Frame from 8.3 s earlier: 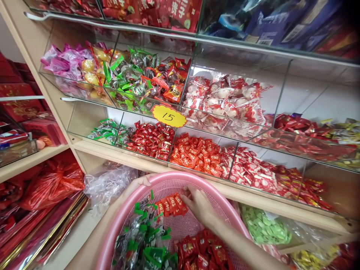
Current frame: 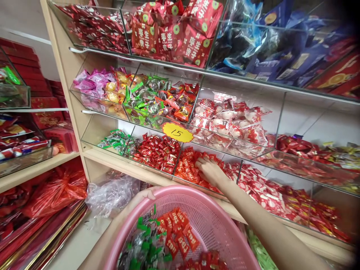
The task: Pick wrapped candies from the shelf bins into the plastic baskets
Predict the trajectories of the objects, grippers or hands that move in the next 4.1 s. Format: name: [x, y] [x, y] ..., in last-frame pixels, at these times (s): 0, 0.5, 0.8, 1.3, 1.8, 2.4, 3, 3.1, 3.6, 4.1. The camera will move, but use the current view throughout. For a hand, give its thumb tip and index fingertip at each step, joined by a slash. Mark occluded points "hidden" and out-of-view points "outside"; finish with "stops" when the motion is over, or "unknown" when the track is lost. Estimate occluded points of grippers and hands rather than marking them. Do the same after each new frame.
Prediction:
pink plastic basket: [180, 246] [178, 242] [178, 240] [176, 246] [179, 257] [180, 257] [178, 252] [178, 250] [177, 245] [179, 244]
orange-red wrapped candies: hidden hidden hidden [186, 167] [192, 193] [166, 214] [170, 216] stops
right hand: [201, 170]/[197, 167] [186, 165]/[188, 162] [188, 164]/[189, 161] [185, 165]/[186, 162] [187, 198]/[189, 200] [166, 218]/[168, 217] [175, 195]/[179, 195] [186, 177]/[188, 179] [183, 177]/[189, 171] [182, 177]/[184, 168]

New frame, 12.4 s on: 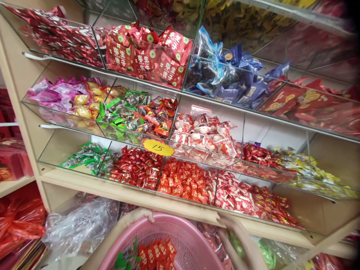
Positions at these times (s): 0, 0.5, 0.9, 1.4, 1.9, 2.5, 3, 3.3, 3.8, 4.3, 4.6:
pink plastic basket: [162, 256] outside outside outside outside outside outside outside outside [163, 265] [163, 267]
orange-red wrapped candy: hidden hidden [196, 182] [191, 189] [164, 240] hidden hidden hidden hidden hidden hidden
orange-red wrapped candies: hidden hidden hidden hidden hidden hidden hidden [183, 183] [180, 193] [148, 243] [150, 248]
left hand: [151, 221]/[155, 224] [153, 220]/[158, 224] [154, 221]/[160, 224] [156, 221]/[162, 225] [155, 222]/[162, 225] [154, 221]/[160, 224] [154, 221]/[159, 225] [154, 221]/[161, 224] [154, 221]/[160, 225] [153, 220]/[160, 223] [153, 221]/[162, 218]
right hand: [221, 235]/[216, 221] [199, 187]/[191, 182] [196, 185]/[191, 174] [191, 195]/[189, 181] [160, 247]/[163, 239] [189, 196]/[191, 188] [191, 182]/[184, 176] [188, 187]/[181, 182] [178, 200]/[176, 189] [151, 248]/[150, 227] [171, 218]/[168, 216]

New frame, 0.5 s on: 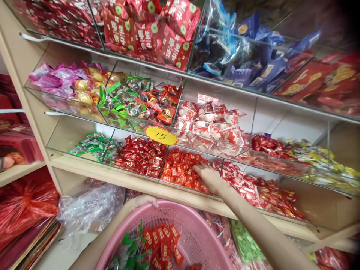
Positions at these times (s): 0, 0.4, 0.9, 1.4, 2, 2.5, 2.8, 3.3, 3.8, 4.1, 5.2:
pink plastic basket: [164, 251] outside [166, 269] outside [164, 261] [164, 259] [165, 258] [164, 269] [165, 246] [164, 247] [166, 243]
orange-red wrapped candy: hidden [199, 172] [193, 177] [166, 224] hidden hidden hidden hidden hidden hidden hidden
orange-red wrapped candies: hidden hidden hidden hidden hidden hidden [186, 172] [182, 181] [151, 226] [153, 230] hidden
right hand: [202, 177]/[194, 172] [199, 174]/[194, 164] [193, 183]/[192, 170] [162, 230]/[165, 223] [191, 185]/[194, 178] [193, 172]/[186, 165] [191, 176]/[184, 171] [180, 187]/[178, 177] [153, 230]/[153, 212] [172, 204]/[170, 202] [203, 170]/[205, 164]

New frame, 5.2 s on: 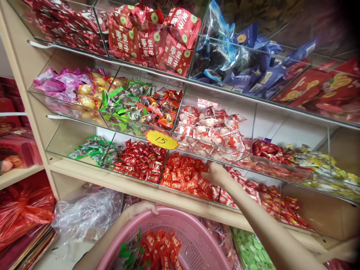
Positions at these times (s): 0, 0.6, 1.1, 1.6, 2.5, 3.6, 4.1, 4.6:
pink plastic basket: [165, 254] [163, 253] [164, 256] outside outside [164, 261] [165, 259] outside
orange-red wrapped candies: hidden hidden [192, 174] [187, 187] [171, 236] hidden hidden hidden
right hand: [203, 175]/[205, 170] [189, 175]/[197, 167] [190, 179]/[194, 170] [182, 190]/[184, 178] [174, 233]/[172, 226] [196, 186]/[190, 179] [194, 190]/[188, 185] [193, 187]/[190, 183]

